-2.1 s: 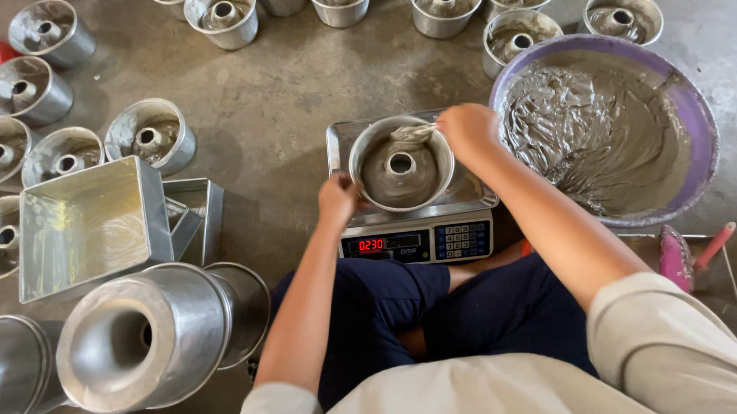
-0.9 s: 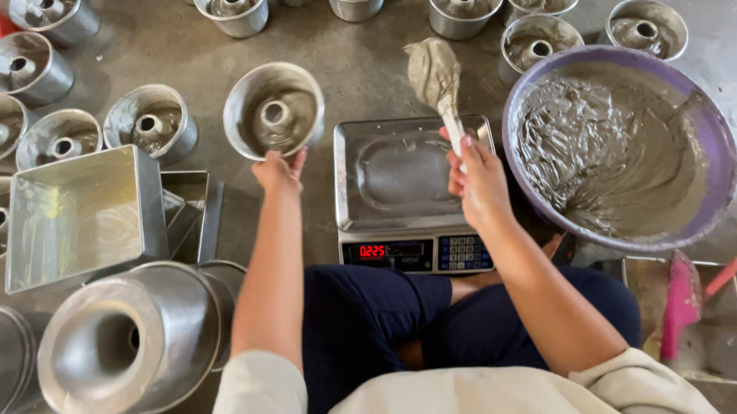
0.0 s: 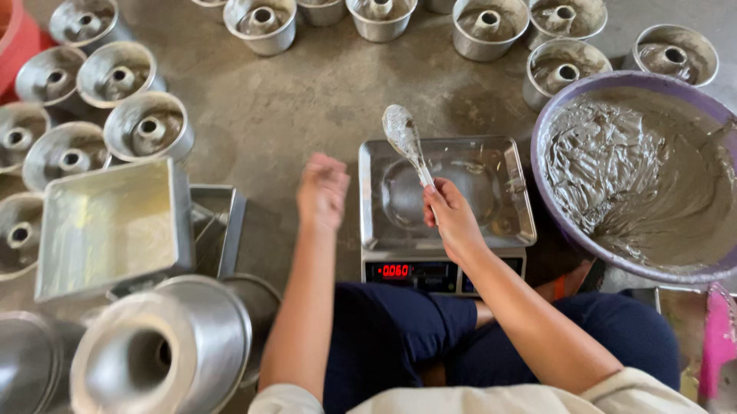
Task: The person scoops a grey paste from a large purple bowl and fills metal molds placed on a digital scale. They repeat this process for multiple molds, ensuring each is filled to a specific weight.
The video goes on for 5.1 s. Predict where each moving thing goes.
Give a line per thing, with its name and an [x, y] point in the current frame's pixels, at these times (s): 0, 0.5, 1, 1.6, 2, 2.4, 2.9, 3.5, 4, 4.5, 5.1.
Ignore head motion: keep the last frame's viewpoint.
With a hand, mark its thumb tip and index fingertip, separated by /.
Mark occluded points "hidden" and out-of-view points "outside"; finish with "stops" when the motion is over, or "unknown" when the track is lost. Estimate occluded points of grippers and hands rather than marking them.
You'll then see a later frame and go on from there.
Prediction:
white plastic spoon: [410, 145] [303, 172] [165, 227] [254, 204] [379, 169] [538, 172] [655, 188] [573, 217] [568, 208] [641, 123] [576, 184]
round aluminum tube mold: [147, 351] [174, 283] [146, 320] [198, 349] [287, 205] [437, 195] [446, 210] [427, 206] [425, 203] [500, 210] [517, 220]
wide round aluminum tube mold: [219, 331] [219, 331] [201, 341] [232, 324] stops
left hand: [318, 164]/[324, 156] [222, 349]/[176, 347] [116, 378]/[67, 393] [193, 376]/[109, 402] [169, 328]/[191, 275] [372, 235]/[401, 221] [419, 227]/[426, 217] [409, 217]/[414, 213] [409, 215]/[415, 216] [482, 209]/[474, 211] [515, 220]/[481, 207]
right hand: [430, 186]/[421, 186] [336, 218]/[331, 232] [215, 268]/[212, 267] [289, 244]/[281, 245] [400, 209]/[379, 218] [548, 204]/[533, 218] [673, 216]/[662, 201] [618, 214]/[605, 211] [596, 221]/[598, 219] [673, 161]/[669, 150] [653, 183]/[626, 178]

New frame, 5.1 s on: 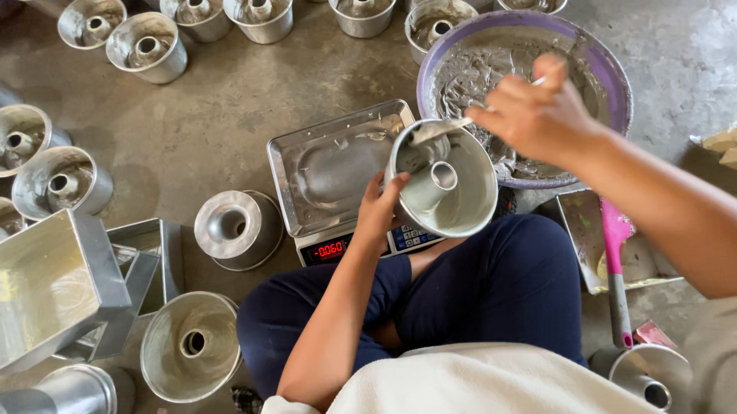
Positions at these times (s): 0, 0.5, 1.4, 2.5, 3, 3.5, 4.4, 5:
white plastic spoon: [438, 130] [522, 147] [474, 72] [513, 160] [472, 139] [425, 119] [557, 173] [539, 160]
round aluminum tube mold: [442, 178] [404, 172] [417, 172] [394, 175] [388, 176] [403, 165] [364, 164] [364, 164]
left hand: [403, 175]/[386, 174] [357, 191]/[375, 189] [380, 197]/[382, 197] [370, 209]/[371, 199] [354, 209]/[359, 207] [383, 201]/[379, 194] [304, 232]/[298, 222] [299, 227]/[294, 218]
right hand: [492, 111]/[473, 113] [542, 138]/[539, 136] [505, 103]/[506, 103] [546, 155]/[545, 153] [495, 147]/[494, 151] [457, 115]/[465, 116] [592, 178]/[582, 163] [566, 171]/[565, 173]

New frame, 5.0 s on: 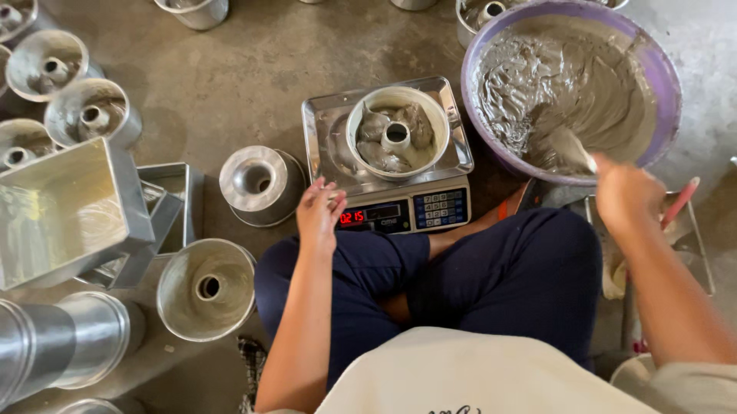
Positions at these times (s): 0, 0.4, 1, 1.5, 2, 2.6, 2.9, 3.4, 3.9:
white plastic spoon: [575, 152] [413, 155] [559, 87] [396, 159] [386, 129] [387, 104] [363, 118] [357, 118] [360, 123]
round aluminum tube mold: [397, 133] [401, 133] [396, 135] [397, 136] [406, 136] [392, 141] [391, 147] [380, 146] [379, 148]
left hand: [328, 187]/[322, 179] [370, 173]/[365, 166] [351, 183]/[347, 176] [365, 165]/[359, 159] [367, 162]/[361, 152] [374, 185]/[365, 184] [344, 146]/[339, 138] [336, 144]/[330, 134] [334, 140]/[330, 132]
right hand: [602, 165]/[599, 168] [447, 153]/[435, 151] [571, 108]/[555, 112] [411, 153]/[419, 149] [405, 123]/[403, 119] [409, 79]/[418, 67] [369, 100]/[374, 93] [369, 100]/[379, 97] [373, 105]/[377, 102]

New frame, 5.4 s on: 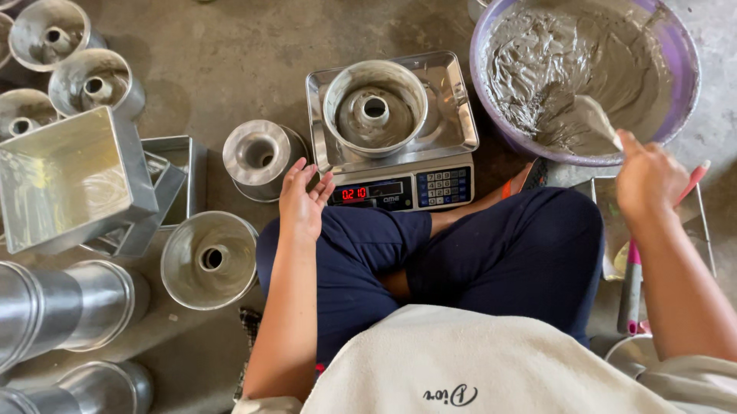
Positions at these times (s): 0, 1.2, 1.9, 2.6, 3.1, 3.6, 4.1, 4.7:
white plastic spoon: [600, 122] [524, 14] [466, 38] [559, 74] [571, 84] [531, 132] [519, 122] [535, 47]
round aluminum tube mold: [374, 108] [222, 45] outside stops
round aluminum tube mold: [264, 159] [264, 159] [264, 159] [314, 113] [395, 94] [397, 112] [387, 111] [515, 114]
left hand: [307, 171]/[303, 161] [236, 65]/[233, 61] [236, 110]/[229, 93] [319, 124]/[284, 97] [419, 133]/[386, 68] [346, 127]/[361, 131] [357, 134]/[360, 134] [476, 116]/[470, 120]
right hand: [633, 158]/[619, 142] [519, 67]/[514, 53] [471, 83]/[464, 70] [560, 116]/[553, 109] [578, 121]/[575, 116] [571, 129]/[559, 130] [545, 132]/[546, 133] [612, 41]/[609, 43]

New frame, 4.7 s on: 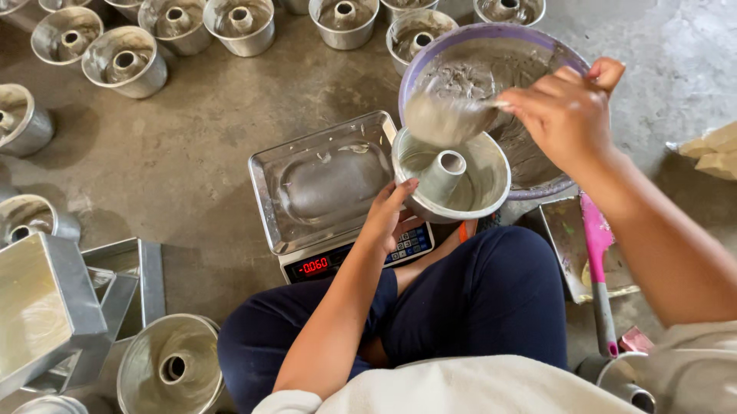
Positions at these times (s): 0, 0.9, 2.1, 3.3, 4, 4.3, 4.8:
white plastic spoon: [449, 115] [504, 139] [454, 123] [489, 169] [389, 135] [361, 153] [498, 85]
round aluminum tube mold: [450, 170] [414, 170] [433, 169] [384, 171] [358, 176] [336, 178] [337, 177]
left hand: [412, 181]/[411, 179] [377, 200]/[384, 195] [407, 203]/[399, 194] [350, 210]/[356, 207] [348, 222]/[345, 212] [327, 222]/[328, 220] [325, 245]/[318, 233]
right hand: [515, 103]/[513, 105] [525, 141]/[523, 144] [504, 120]/[506, 123] [502, 174]/[505, 172] [427, 134]/[431, 133] [394, 154]/[398, 152] [509, 140]/[508, 125]

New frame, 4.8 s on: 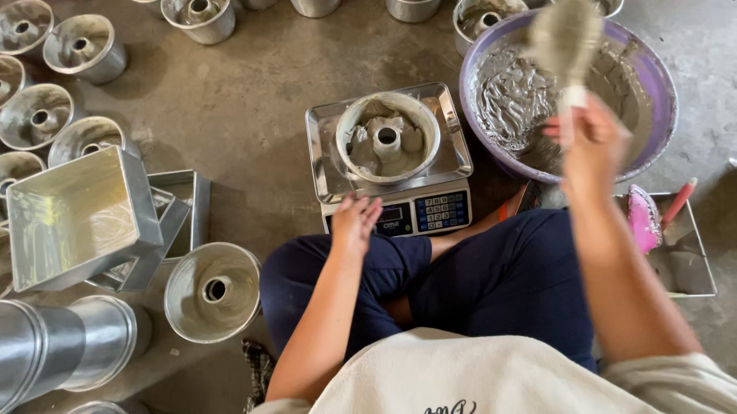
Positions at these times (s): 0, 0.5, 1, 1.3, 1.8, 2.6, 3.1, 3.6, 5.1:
white plastic spoon: [569, 58] [583, 159] [567, 160] [399, 135] [383, 156] [550, 161] [468, 113] [395, 131] [384, 104]
left hand: [364, 201]/[357, 191] [307, 202]/[299, 190] [323, 195]/[317, 183] [373, 174]/[369, 172] [386, 187]/[375, 174] [314, 186]/[308, 174] [325, 184]/[321, 172] [347, 173]/[342, 162] [359, 176]/[354, 168]
right hand: [569, 115]/[571, 101] [624, 183]/[611, 173] [601, 172]/[592, 172] [445, 148]/[436, 146] [406, 167]/[405, 159] [575, 161]/[577, 159] [507, 109]/[501, 106] [418, 113]/[416, 113] [387, 86]/[395, 67]

